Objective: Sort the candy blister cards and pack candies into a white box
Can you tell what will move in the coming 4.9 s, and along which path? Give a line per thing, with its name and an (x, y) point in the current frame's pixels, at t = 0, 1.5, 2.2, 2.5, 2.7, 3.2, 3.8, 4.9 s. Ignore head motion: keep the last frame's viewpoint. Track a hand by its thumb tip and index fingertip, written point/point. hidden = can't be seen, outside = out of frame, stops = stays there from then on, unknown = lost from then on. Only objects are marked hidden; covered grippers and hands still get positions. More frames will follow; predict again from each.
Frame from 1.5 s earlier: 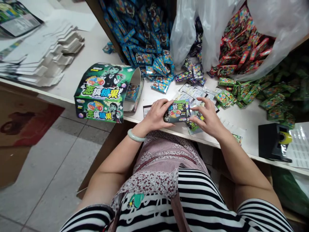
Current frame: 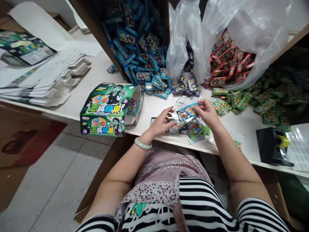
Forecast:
green and black printed candy pouch: (175, 126) hidden hidden (171, 128) (177, 134) (181, 125) (178, 127) (181, 129)
blue candy packs: (188, 112) (176, 121) (180, 125) (181, 124) (180, 123) (199, 121) (196, 127) (195, 131)
left hand: (179, 125)/(177, 110) (177, 131)/(169, 120) (177, 130)/(173, 125) (178, 130)/(173, 124) (178, 129)/(174, 124) (174, 135)/(179, 117) (171, 137)/(180, 117) (176, 142)/(181, 119)
right hand: (191, 107)/(196, 105) (182, 124)/(185, 118) (184, 122)/(183, 117) (177, 137)/(183, 112) (176, 136)/(182, 113) (196, 130)/(203, 110) (199, 137)/(192, 128) (194, 142)/(187, 120)

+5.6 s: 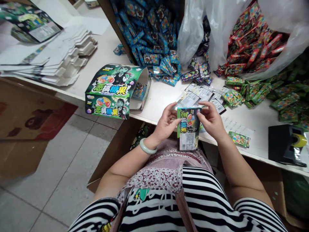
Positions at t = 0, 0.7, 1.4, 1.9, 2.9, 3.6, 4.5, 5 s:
green and black printed candy pouch: (188, 128) (182, 135) (182, 137) (185, 134) (189, 135) (185, 135) (145, 135) (132, 90)
green and white candy display box: (116, 90) (116, 90) (116, 90) (116, 90) (116, 90) (116, 90) (118, 92) (116, 64)
left hand: (182, 120)/(177, 105) (179, 117)/(178, 112) (181, 123)/(179, 122) (178, 118)/(178, 115) (189, 119)/(185, 117) (189, 119)/(184, 117) (131, 141)/(140, 131) (130, 97)/(136, 89)
right hand: (197, 114)/(198, 105) (191, 119)/(193, 116) (190, 124)/(193, 123) (212, 121)/(209, 113) (202, 120)/(205, 122) (186, 115)/(191, 115) (143, 89)/(134, 85) (132, 52)/(128, 48)

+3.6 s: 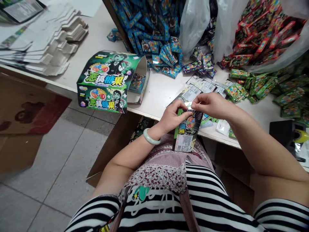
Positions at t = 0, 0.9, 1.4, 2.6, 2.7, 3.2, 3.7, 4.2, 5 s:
green and black printed candy pouch: (187, 130) (144, 130) (129, 81) (132, 72) (133, 71) (129, 70) (125, 67) stops
green and white candy display box: (111, 80) (115, 83) (113, 51) (114, 46) (115, 47) (119, 41) (115, 49) (120, 53) (111, 48)
left hand: (191, 113)/(186, 111) (130, 136)/(139, 126) (127, 89)/(133, 80) (132, 83)/(135, 70) (131, 82)/(133, 69) (126, 80)/(123, 63) (107, 75)/(104, 67) (99, 89)/(101, 84) (97, 89)/(94, 84)
right hand: (188, 109)/(194, 109) (141, 79)/(131, 76) (128, 35)/(123, 29) (132, 33)/(123, 25) (131, 34)/(123, 24) (132, 30)/(128, 22) (135, 46)/(132, 46) (138, 50)/(134, 40) (140, 48)/(137, 47)

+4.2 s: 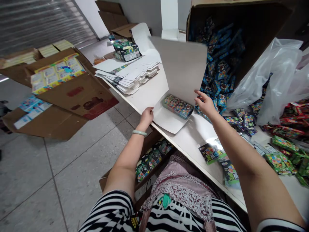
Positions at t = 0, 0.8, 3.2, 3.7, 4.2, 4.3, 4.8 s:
green and white candy display box: (178, 93) (177, 94) (168, 116) stops
green and black printed candy pouch: (212, 150) (212, 150) (226, 151) (238, 147) (224, 155) (222, 153) (219, 164)
left hand: (152, 111)/(154, 108) (152, 112)/(151, 108) (221, 145)/(226, 138) (221, 149)/(223, 144) (221, 142)/(220, 134) (221, 138)/(219, 129) (218, 155)/(216, 133)

